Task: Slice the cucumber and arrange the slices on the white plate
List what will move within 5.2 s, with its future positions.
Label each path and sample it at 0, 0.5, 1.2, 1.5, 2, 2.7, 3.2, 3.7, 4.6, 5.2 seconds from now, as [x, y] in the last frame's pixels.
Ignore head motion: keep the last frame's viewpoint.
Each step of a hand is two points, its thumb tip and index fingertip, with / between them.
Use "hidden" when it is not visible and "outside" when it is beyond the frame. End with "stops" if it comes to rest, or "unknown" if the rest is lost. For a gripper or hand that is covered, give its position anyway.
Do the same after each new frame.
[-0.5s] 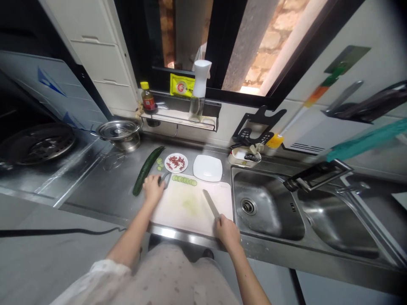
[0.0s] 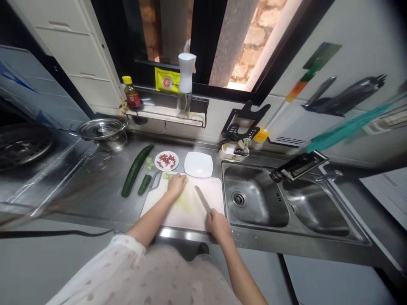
kitchen knife: [204, 202] [204, 202] [204, 202] [197, 208] [189, 211] [188, 210] [186, 206] stops
cucumber slice: [186, 180] [187, 180] [176, 194] stops
left hand: [185, 180]/[185, 178] [185, 180]/[185, 179] [173, 193]/[174, 192] [171, 192]/[171, 189] stops
right hand: [211, 213]/[211, 216] [211, 214]/[211, 216] [211, 214]/[211, 215] [205, 217]/[205, 218] [199, 221]/[198, 221] [199, 223]/[196, 221] [197, 218]/[194, 216] [196, 221]/[193, 216] [195, 214]/[192, 214] [195, 212]/[192, 213]

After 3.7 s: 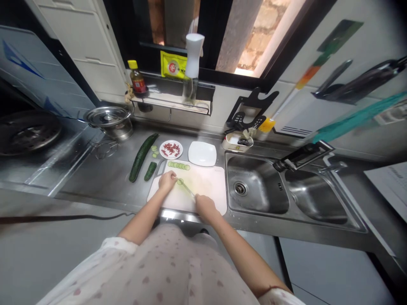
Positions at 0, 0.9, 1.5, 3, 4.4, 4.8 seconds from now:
kitchen knife: [190, 191] [189, 190] [190, 189] [206, 196] [208, 192] [208, 192]
cucumber slice: [180, 181] [180, 181] [180, 182] [181, 181] [170, 171] [170, 171]
left hand: [176, 179]/[175, 176] [176, 178]/[175, 176] [176, 178]/[175, 176] [179, 180]/[178, 179] [187, 168]/[187, 167] [184, 172]/[185, 170]
right hand: [200, 205]/[197, 201] [199, 199]/[197, 200] [199, 197]/[197, 198] [213, 206]/[210, 207] [214, 202]/[212, 202] [214, 202]/[212, 201]

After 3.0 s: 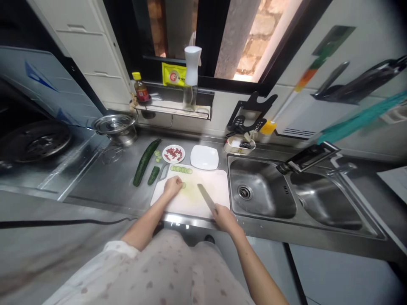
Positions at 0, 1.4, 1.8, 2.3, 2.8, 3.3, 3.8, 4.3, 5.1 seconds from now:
kitchen knife: [208, 200] [210, 196] [210, 195] [202, 195] [197, 199] [197, 198] [195, 195] stops
cucumber slice: [183, 185] [172, 175] stops
cucumber slice: [190, 171] [190, 172] [189, 177] [186, 185] stops
left hand: [181, 183]/[180, 183] [189, 171]/[189, 170] [186, 176]/[187, 174] [181, 184]/[183, 181] stops
right hand: [215, 210]/[213, 211] [216, 206]/[215, 205] [216, 205]/[215, 205] [209, 206]/[208, 207] [205, 210]/[204, 209] [206, 209]/[204, 207] [204, 206]/[202, 204] [204, 205]/[201, 204] [204, 203]/[200, 202]

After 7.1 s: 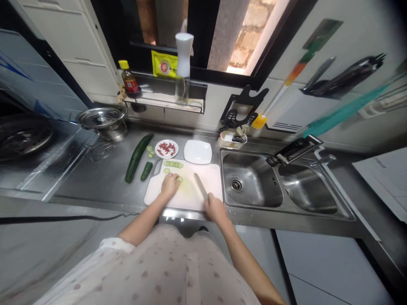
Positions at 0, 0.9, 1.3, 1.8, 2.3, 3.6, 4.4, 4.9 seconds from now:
kitchen knife: [202, 188] [204, 188] [204, 188] [205, 188] [203, 188] [194, 193] [192, 190] [192, 190]
cucumber slice: [181, 180] [167, 171] hidden hidden hidden hidden hidden hidden
cucumber slice: [181, 165] [181, 165] [181, 165] [181, 165] [181, 167] [182, 178] stops
left hand: [178, 180]/[179, 177] [163, 172]/[164, 170] [168, 170]/[169, 167] [179, 166]/[178, 165] [179, 167]/[180, 166] [177, 174]/[179, 172] stops
right hand: [207, 200]/[207, 200] [208, 202]/[206, 194] [209, 201]/[210, 196] [209, 200]/[211, 203] [208, 200]/[212, 203] [200, 204]/[203, 206] [198, 204]/[199, 204] [198, 201]/[199, 203]

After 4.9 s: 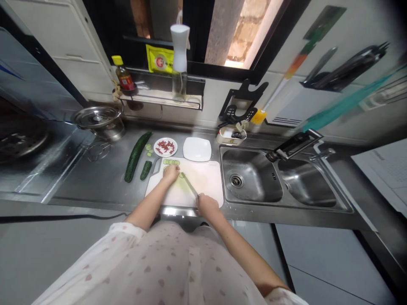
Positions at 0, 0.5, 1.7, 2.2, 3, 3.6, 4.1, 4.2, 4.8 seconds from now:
kitchen knife: [192, 187] [193, 187] [192, 185] [193, 186] [204, 187] [208, 184] stops
cucumber slice: [181, 175] [181, 175] [181, 175] [181, 175] [183, 175] [182, 176] [166, 170] [167, 171] hidden
left hand: [178, 172]/[178, 170] [178, 172]/[178, 170] [179, 172]/[179, 170] [178, 172]/[178, 170] [180, 174]/[180, 175] [179, 175]/[178, 176] [164, 172]/[163, 173] [163, 172]/[163, 173] [168, 168]/[169, 164]
right hand: [198, 199]/[199, 200] [198, 198]/[200, 200] [200, 195]/[200, 197] [200, 196]/[201, 198] [208, 199]/[211, 201] [211, 197]/[214, 201] stops

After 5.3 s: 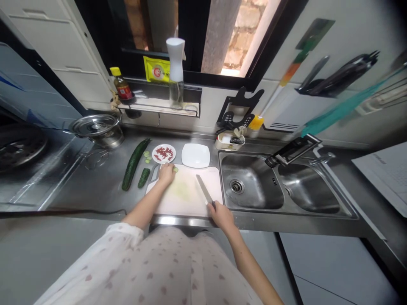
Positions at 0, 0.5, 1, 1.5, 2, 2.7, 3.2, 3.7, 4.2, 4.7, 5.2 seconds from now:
kitchen knife: [205, 191] [205, 191] [198, 198] [196, 199] [196, 198] [194, 195] [193, 195] [195, 196] [194, 195] stops
cucumber slice: [176, 169] [184, 181] stops
left hand: [174, 170]/[175, 168] [179, 181]/[181, 177] stops
right hand: [210, 204]/[213, 208] [209, 204]/[213, 207] [204, 210]/[207, 211] [203, 212]/[206, 214] [204, 212]/[206, 214] [203, 208]/[206, 210] [202, 207]/[204, 209] [203, 210]/[206, 212] [201, 206]/[204, 208] [203, 203]/[204, 205] [203, 203]/[204, 204]

